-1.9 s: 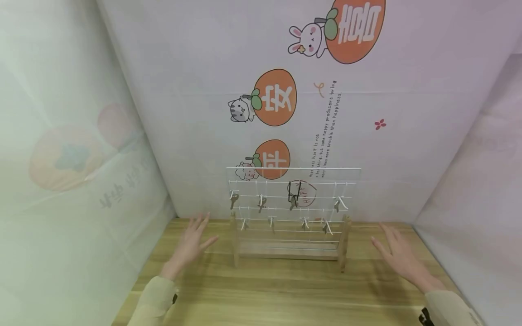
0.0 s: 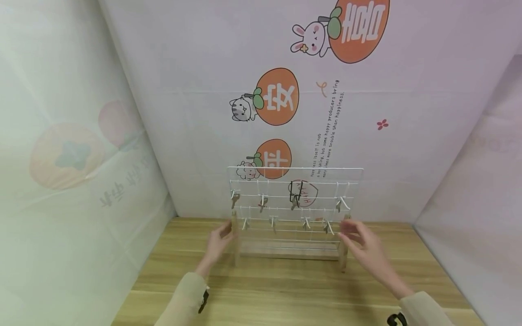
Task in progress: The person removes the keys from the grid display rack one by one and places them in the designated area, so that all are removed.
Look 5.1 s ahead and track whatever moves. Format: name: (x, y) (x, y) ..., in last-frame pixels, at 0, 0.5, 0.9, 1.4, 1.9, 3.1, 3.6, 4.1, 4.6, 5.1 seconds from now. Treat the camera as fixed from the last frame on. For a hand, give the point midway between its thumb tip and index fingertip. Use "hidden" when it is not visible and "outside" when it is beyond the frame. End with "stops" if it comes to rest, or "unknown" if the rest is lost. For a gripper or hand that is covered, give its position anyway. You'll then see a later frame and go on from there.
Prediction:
right hand: (346, 230) (328, 227) (315, 224) (297, 222) (285, 222) (252, 217) (246, 214) (243, 205) (243, 200) (239, 197)

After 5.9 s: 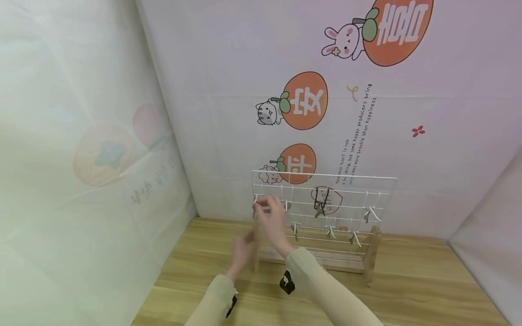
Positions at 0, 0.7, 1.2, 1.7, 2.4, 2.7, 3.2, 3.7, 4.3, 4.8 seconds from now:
silver key: (254, 208) (253, 211) (253, 213) (251, 222) (263, 239) (267, 247) (271, 264) (271, 282) (270, 288) (269, 289)
right hand: (260, 204) (260, 206) (261, 207) (260, 213) (271, 229) (276, 238) (279, 257) (277, 274) (277, 281) (277, 282)

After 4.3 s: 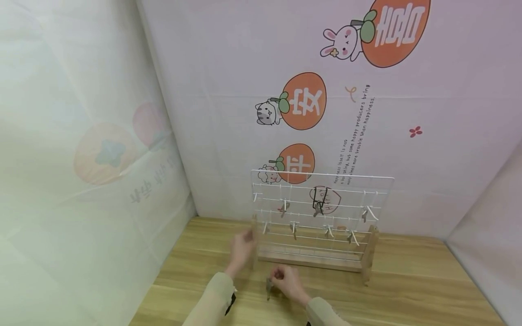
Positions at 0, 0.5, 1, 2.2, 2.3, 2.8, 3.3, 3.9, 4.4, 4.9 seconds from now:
right hand: (276, 280) (275, 280) (274, 280) (273, 282) (273, 282) (272, 281) (275, 277) (278, 263) (282, 246) (290, 225)

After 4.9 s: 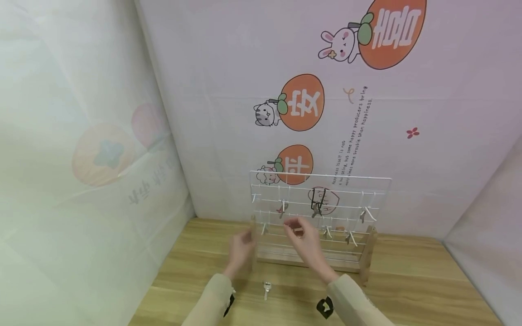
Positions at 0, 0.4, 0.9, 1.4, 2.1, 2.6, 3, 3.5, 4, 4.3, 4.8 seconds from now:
silver key: (283, 209) (283, 209) (283, 209) (282, 210) (280, 211) (281, 214) (280, 214) (281, 217) (280, 222) (280, 226) (279, 241)
right hand: (289, 225) (290, 215) (290, 210) (289, 209) (288, 209) (288, 212) (288, 213) (289, 214) (290, 217) (290, 220) (288, 235)

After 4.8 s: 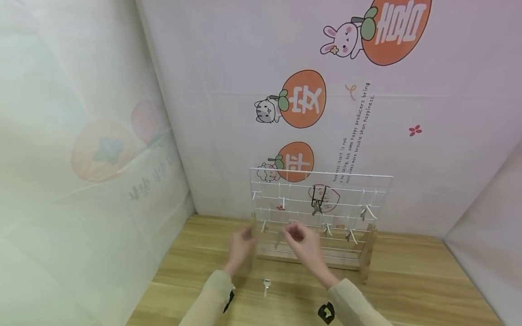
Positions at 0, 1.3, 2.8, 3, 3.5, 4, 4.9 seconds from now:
silver key: (279, 238) (278, 275) (277, 288) stops
right hand: (288, 233) (285, 270) (283, 281) stops

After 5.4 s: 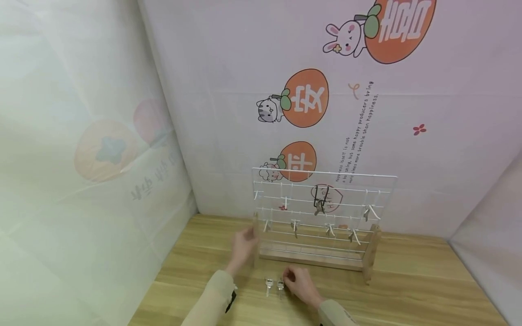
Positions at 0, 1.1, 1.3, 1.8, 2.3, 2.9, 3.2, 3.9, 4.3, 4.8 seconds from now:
right hand: (288, 279) (299, 260) (303, 255) (317, 237) (325, 221) (331, 211) stops

